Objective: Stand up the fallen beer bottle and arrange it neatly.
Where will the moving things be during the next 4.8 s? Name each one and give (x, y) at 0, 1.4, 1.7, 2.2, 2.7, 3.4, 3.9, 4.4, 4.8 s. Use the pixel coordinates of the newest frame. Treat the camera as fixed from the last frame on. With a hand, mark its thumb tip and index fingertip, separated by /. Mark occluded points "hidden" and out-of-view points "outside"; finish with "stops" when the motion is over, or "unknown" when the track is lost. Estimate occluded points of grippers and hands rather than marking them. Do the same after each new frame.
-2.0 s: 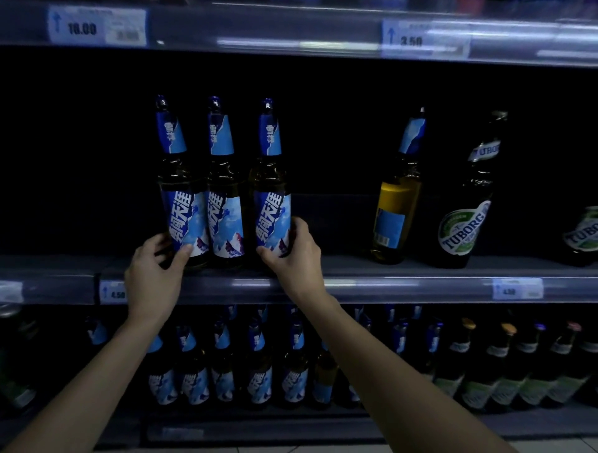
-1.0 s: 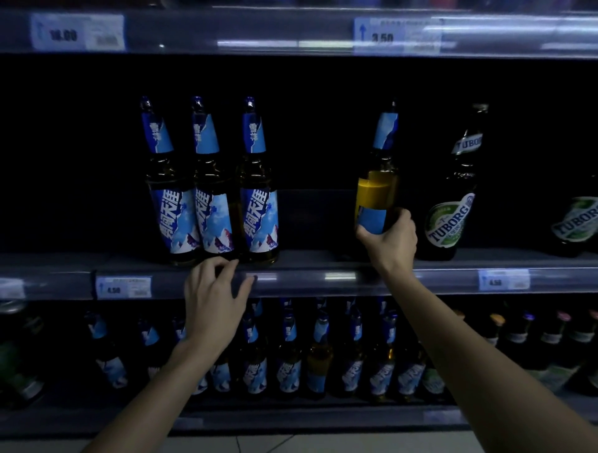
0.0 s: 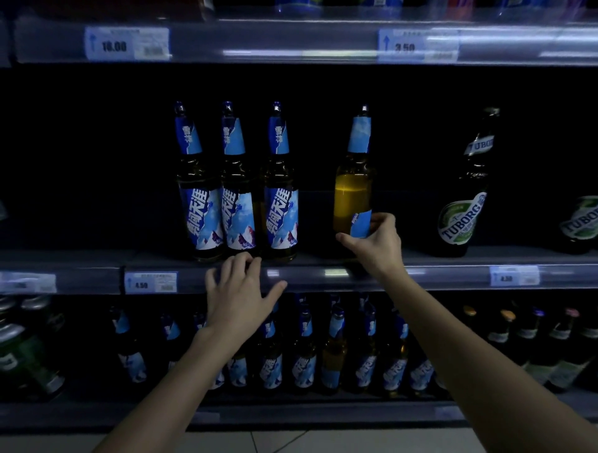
blue-label Snow beer bottle: (354, 190) (332, 189) (321, 189) (322, 194) stops
green Tuborg beer bottle: (467, 191) (467, 191) (467, 191) (467, 191) (467, 191) (465, 188) (521, 187) (558, 187) (566, 186)
left hand: (283, 279)/(256, 255) (283, 272)/(258, 254) (283, 270)/(258, 255) (300, 268)/(281, 253) (396, 282)/(380, 256) (439, 276)/(412, 250) (441, 272)/(411, 253) (452, 259)/(417, 250) (565, 236)/(515, 210)
right hand: (338, 235)/(369, 217) (327, 241)/(339, 217) (316, 241)/(329, 218) (328, 243)/(350, 217) (435, 245)/(458, 231) (443, 230)/(471, 212) (497, 230)/(518, 213) (535, 230)/(552, 211) (591, 218)/outside

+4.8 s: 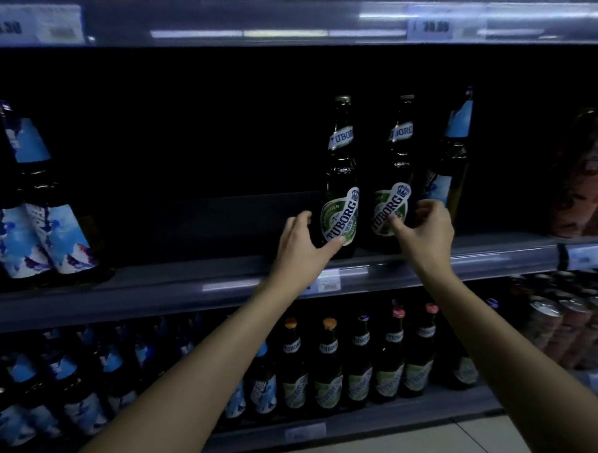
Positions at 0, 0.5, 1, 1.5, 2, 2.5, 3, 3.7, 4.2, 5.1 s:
green Tuborg beer bottle: (340, 182) (339, 182) (303, 185) (303, 185) (302, 189) stops
green Tuborg beer bottle: (394, 179) (392, 179) (358, 183) (346, 183) stops
blue-label Snow beer bottle: (448, 168) (448, 168) (448, 168) (448, 168) (446, 172) (445, 172) (440, 172) (402, 176) (314, 191) (114, 194)
left hand: (343, 236)/(311, 211) (352, 233)/(320, 206) (319, 238)/(289, 208) (317, 241)/(293, 213) (294, 268)/(275, 264) (299, 263)/(275, 264) (303, 266)/(275, 267) (294, 269)/(274, 243) (211, 275)/(196, 248) (55, 315)/(58, 282)
right hand: (388, 214)/(415, 205) (376, 218)/(404, 202) (347, 227)/(371, 207) (333, 229)/(358, 207) (425, 208)/(463, 200) (429, 214)/(465, 199) (415, 210)/(459, 195) (386, 231)/(428, 200) (301, 260)/(339, 218) (90, 251)/(140, 214)

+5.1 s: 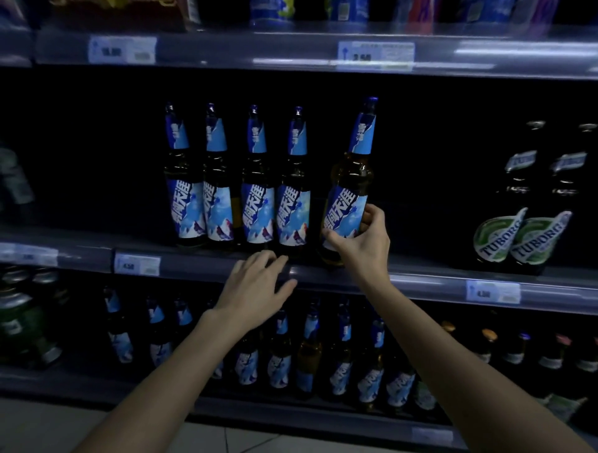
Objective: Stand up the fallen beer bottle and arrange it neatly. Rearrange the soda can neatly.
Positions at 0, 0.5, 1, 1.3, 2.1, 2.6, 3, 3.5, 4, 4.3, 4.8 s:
blue-label Snow beer bottle: (349, 187) (339, 184) (338, 188) (338, 188) (339, 194) stops
light blue Yanjing beer can: (272, 7) (272, 7) (272, 7) (272, 7) (272, 7) (272, 7) (272, 7) outside outside outside outside
light blue Yanjing beer can: (348, 9) (348, 9) (348, 9) (348, 9) (348, 9) (348, 9) (348, 9) outside outside outside outside
left hand: (295, 276)/(285, 250) (294, 274)/(282, 246) (294, 276)/(281, 246) (294, 270)/(281, 245) (204, 236)/(196, 219) (191, 81)/(179, 64) outside outside outside outside outside
right hand: (324, 230)/(358, 205) (321, 226)/(351, 199) (322, 233)/(348, 207) (316, 232)/(347, 207) (257, 235)/(275, 212) (229, 71)/(251, 56) outside outside outside outside outside

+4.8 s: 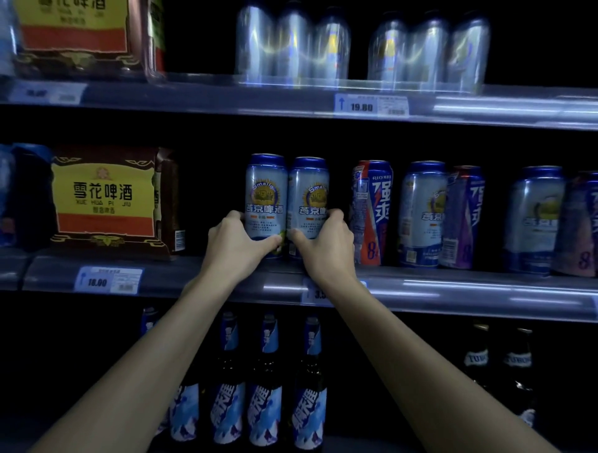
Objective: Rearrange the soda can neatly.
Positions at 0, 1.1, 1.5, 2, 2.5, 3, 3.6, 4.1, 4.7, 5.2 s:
blue and red RIO can: (371, 213) (371, 213) (371, 213) (362, 207) (367, 202) (352, 202) (294, 203) (284, 207) (324, 212) (369, 230)
light blue Yanjing beer can: (422, 214) (422, 214) (422, 214) (424, 212) (424, 211) (425, 212) (379, 211) (354, 210) stops
left hand: (283, 234)/(253, 217) (297, 235)/(277, 211) (390, 229)/(368, 199) (398, 232)/(358, 225) (398, 223)/(361, 213) (388, 227)/(351, 209) (326, 227)/(283, 207) (316, 231)/(275, 212) (361, 241)/(321, 222) (412, 268)/(370, 245)
right hand: (292, 227)/(320, 218) (359, 226)/(376, 208) (419, 234)/(451, 213) (412, 237)/(435, 223) (412, 239)/(439, 218) (413, 239)/(437, 224) (357, 238)/(383, 230) (335, 236)/(371, 224) (357, 263)/(370, 230) (369, 284)/(373, 254)

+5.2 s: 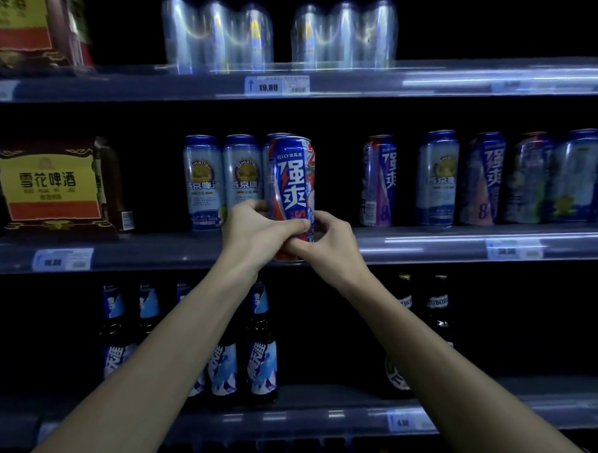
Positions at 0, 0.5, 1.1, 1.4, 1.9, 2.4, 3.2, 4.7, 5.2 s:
blue and red RIO can: (292, 198) (376, 205) (493, 200) (505, 196) (508, 170) (493, 171) (477, 179) (485, 178) (485, 178)
blue and purple RIO can: (378, 181) (378, 181) (378, 181) (378, 181) (376, 181) (368, 181) stops
left hand: (312, 223)/(285, 208) (343, 189)/(343, 206) (389, 210)/(361, 230) (392, 202)/(365, 216) (390, 196)/(358, 200) (397, 200)/(361, 196) (392, 201)/(367, 196) (390, 202)/(359, 190) (389, 220)/(364, 224)
right hand: (281, 240)/(292, 217) (361, 240)/(373, 222) (473, 237)/(483, 220) (487, 230)/(493, 214) (487, 203)/(496, 189) (478, 199)/(485, 188) (464, 206)/(479, 193) (425, 211)/(455, 187) (415, 212)/(446, 198)

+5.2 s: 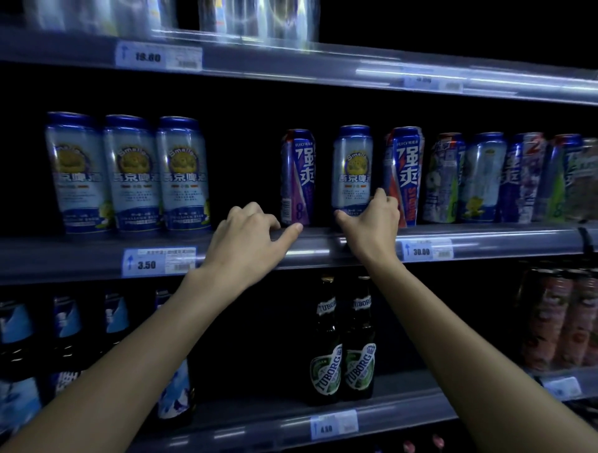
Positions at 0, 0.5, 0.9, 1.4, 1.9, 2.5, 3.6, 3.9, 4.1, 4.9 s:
blue and purple RIO can: (298, 178) (298, 178) (298, 178) (298, 178) (298, 178) (298, 178) (291, 179) (314, 178) (316, 178) (318, 182)
light blue Yanjing beer can: (352, 175) (326, 176) (315, 176) (266, 176) (232, 175) stops
left hand: (301, 222)/(280, 225) (225, 231)/(207, 211) (189, 245)/(171, 226) (178, 251)/(171, 231) (187, 249)/(170, 232) (187, 248)/(174, 230) (282, 241)/(263, 232) (283, 235)/(264, 230) (292, 215)/(270, 229) (335, 195)/(305, 186)
right hand: (336, 211)/(369, 197) (310, 212)/(334, 200) (296, 213)/(327, 196) (248, 215)/(284, 194) (214, 213)/(251, 195) (238, 198)/(266, 191) (289, 195)/(309, 189) (314, 194)/(334, 185) (316, 195)/(329, 187) (388, 207)/(420, 180)

